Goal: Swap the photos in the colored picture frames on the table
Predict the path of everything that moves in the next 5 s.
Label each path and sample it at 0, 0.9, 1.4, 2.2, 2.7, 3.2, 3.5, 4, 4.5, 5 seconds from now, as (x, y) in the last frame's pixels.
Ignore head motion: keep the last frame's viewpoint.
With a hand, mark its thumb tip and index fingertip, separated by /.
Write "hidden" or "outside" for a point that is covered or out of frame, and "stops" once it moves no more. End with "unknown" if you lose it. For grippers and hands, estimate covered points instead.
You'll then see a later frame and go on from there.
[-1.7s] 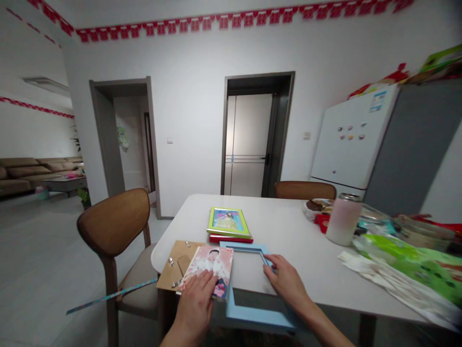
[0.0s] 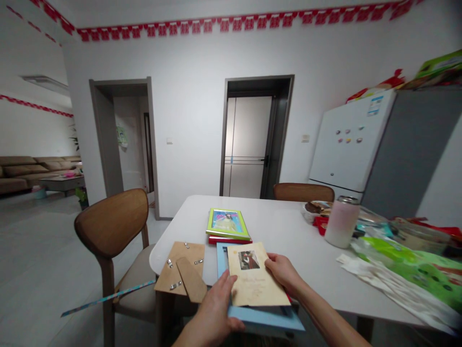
light blue picture frame: (256, 285) (252, 284) (250, 284) (249, 282) (248, 282) (245, 283) (248, 282) stops
pink photo with cream back: (254, 274) (249, 279) (247, 277) (246, 271) (244, 277) (240, 279) (245, 278) hidden hidden hidden
brown backing board with stand: (182, 269) (182, 269) (182, 269) (182, 269) (182, 269) (182, 269) (183, 266) (234, 273) (247, 276) (248, 278)
left hand: (241, 334)/(234, 277) (242, 334)/(239, 284) (238, 332)/(236, 284) (239, 337)/(234, 281) (239, 337)/(237, 307) (221, 331)/(223, 286) (163, 292)/(168, 267) (219, 299)/(223, 280) (245, 325)/(236, 294) (246, 332)/(235, 284)
right hand: (265, 265)/(253, 257) (260, 266)/(258, 269) (259, 265)/(256, 259) (257, 260)/(254, 259) (253, 266)/(254, 251) (233, 261)/(233, 256) (188, 282)/(192, 270) (251, 294)/(240, 278) (261, 291)/(252, 284) (265, 273)/(257, 275)

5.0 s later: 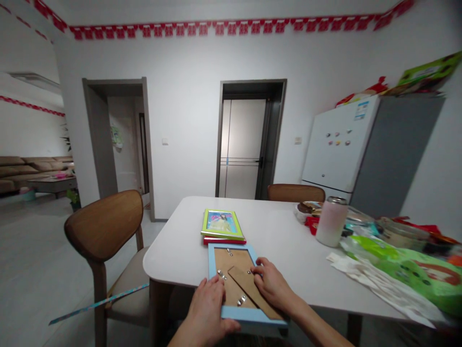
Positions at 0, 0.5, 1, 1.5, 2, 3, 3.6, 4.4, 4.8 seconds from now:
light blue picture frame: (242, 281) (238, 281) (235, 282) (240, 280) (241, 282) (241, 284) (283, 252) (289, 259) (289, 259)
green picture frame: (222, 225) (222, 225) (222, 225) (222, 225) (222, 225) (222, 225) (222, 225) (222, 225) (220, 235)
blue photo of woman in dress: (222, 224) (222, 224) (222, 224) (222, 224) (222, 224) (222, 224) (222, 224) (222, 224) (220, 233)
left hand: (239, 332)/(228, 285) (239, 335)/(230, 291) (236, 328)/(228, 304) (234, 329)/(227, 307) (232, 330)/(226, 309) (243, 345)/(244, 306) (274, 262)/(257, 238) (233, 259)/(228, 247) (209, 244)/(210, 241)
right hand: (258, 273)/(251, 276) (230, 249)/(230, 255) (229, 249)/(229, 251) (223, 276)/(221, 284) (251, 312)/(240, 320) (241, 244)/(241, 248) (299, 268)/(299, 260) (254, 240)/(251, 232) (223, 257)/(219, 252)

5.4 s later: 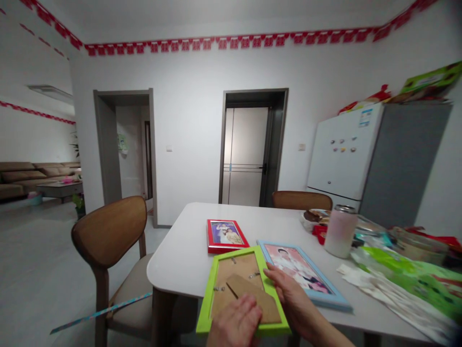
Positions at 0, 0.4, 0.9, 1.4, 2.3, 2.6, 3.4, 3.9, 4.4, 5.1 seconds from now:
blue photo of woman in dress: hidden hidden hidden hidden hidden hidden (235, 288) (241, 287) (240, 283) (204, 285)
brown backing board with stand: (242, 287) (235, 291) (235, 292) (231, 289) (231, 286) (233, 286) (183, 272) (179, 278) (172, 279) (172, 279)
left hand: (257, 334)/(262, 312) (258, 335)/(263, 323) (234, 346)/(229, 321) outside/(231, 321) (234, 343)/(229, 320) (233, 346)/(229, 319) (174, 272)/(172, 262) (180, 280)/(180, 263) (223, 277)/(225, 261) (183, 307)/(185, 285)
right hand: (264, 267)/(251, 258) (257, 289)/(249, 277) (248, 276)/(244, 278) (225, 260)/(223, 261) (242, 315)/(232, 311) (238, 303)/(230, 285) (251, 283)/(250, 270) (262, 282)/(261, 263) (257, 276)/(260, 257) (261, 287)/(259, 280)

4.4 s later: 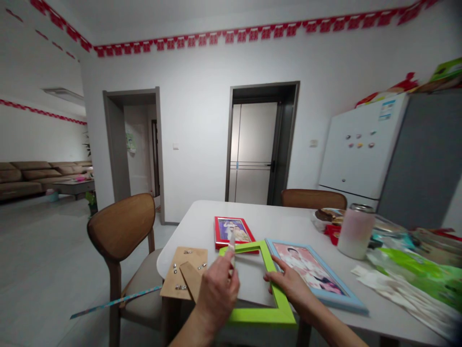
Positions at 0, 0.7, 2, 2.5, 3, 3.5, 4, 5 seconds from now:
green picture frame: (254, 281) (255, 292) (253, 292) (253, 292) (251, 290) (248, 287) stops
blue photo of woman in dress: (249, 279) (212, 280) (251, 280) (249, 283) (247, 279) (245, 280) (243, 283) hidden
brown backing board with stand: (186, 274) (186, 274) (186, 274) (186, 274) (186, 274) (186, 274) (186, 274) (237, 280)
left hand: (231, 272)/(234, 257) (192, 299)/(194, 279) (220, 275)/(214, 261) unknown
right hand: (266, 272)/(269, 254) (269, 284)/(267, 277) (262, 267)/(255, 262) (258, 269)/(253, 265) (257, 264)/(252, 260) (256, 267)/(256, 267) (254, 271)/(257, 269) (254, 312)/(245, 277)

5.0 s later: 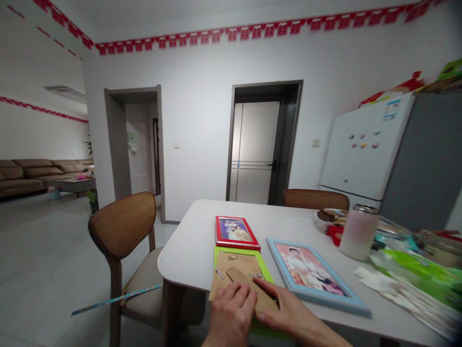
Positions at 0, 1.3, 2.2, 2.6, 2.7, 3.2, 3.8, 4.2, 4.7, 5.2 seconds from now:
green picture frame: (247, 287) (250, 287) (245, 286) (246, 288) (246, 288) (246, 286) (257, 284) (300, 265) (315, 264) (310, 268)
brown backing board with stand: (239, 280) (247, 284) (244, 283) (244, 286) (244, 286) (243, 282) (254, 281) hidden hidden hidden
left hand: (252, 302)/(257, 289) (245, 333)/(237, 294) (244, 337)/(236, 305) (245, 337)/(237, 299) (244, 338)/(237, 299) (243, 336)/(238, 304) (252, 333)/(253, 301) (291, 286)/(274, 259) (292, 279)/(293, 265) (241, 262)/(236, 255)
right hand: (257, 313)/(247, 277) (264, 280)/(261, 284) (231, 269)/(230, 276) (233, 252)/(236, 256) (234, 251)/(237, 255) (247, 308)/(244, 314) (297, 290)/(289, 281) (296, 276)/(287, 263) (337, 265)/(333, 258) (247, 250)/(242, 236)

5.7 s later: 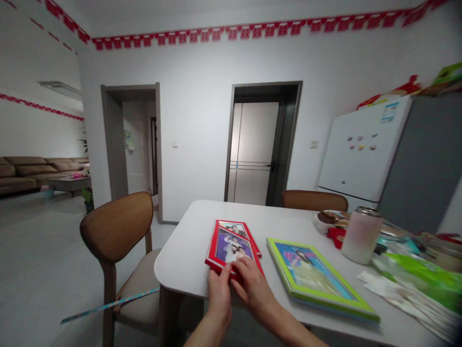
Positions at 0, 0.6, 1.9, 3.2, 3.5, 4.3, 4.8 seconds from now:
red picture frame: (232, 251) (249, 299) (248, 296) (251, 296) (256, 305) (251, 294) (253, 287)
purple photo with cream back: (232, 249) hidden hidden hidden hidden (247, 289) (246, 275)
brown backing board with stand: hidden (251, 296) (245, 291) (247, 291) (246, 284) (191, 275) (189, 279)
left hand: (230, 260)/(228, 255) (270, 342)/(281, 323) outside/(235, 319) outside/(232, 293) (233, 301)/(224, 273) (176, 281)/(174, 263) (278, 321)/(272, 283)
right hand: (234, 277)/(228, 266) (272, 296)/(260, 280) (243, 308)/(235, 309) (260, 304)/(252, 286) (252, 287)/(245, 274) (277, 296)/(271, 278) (272, 278)/(274, 257)

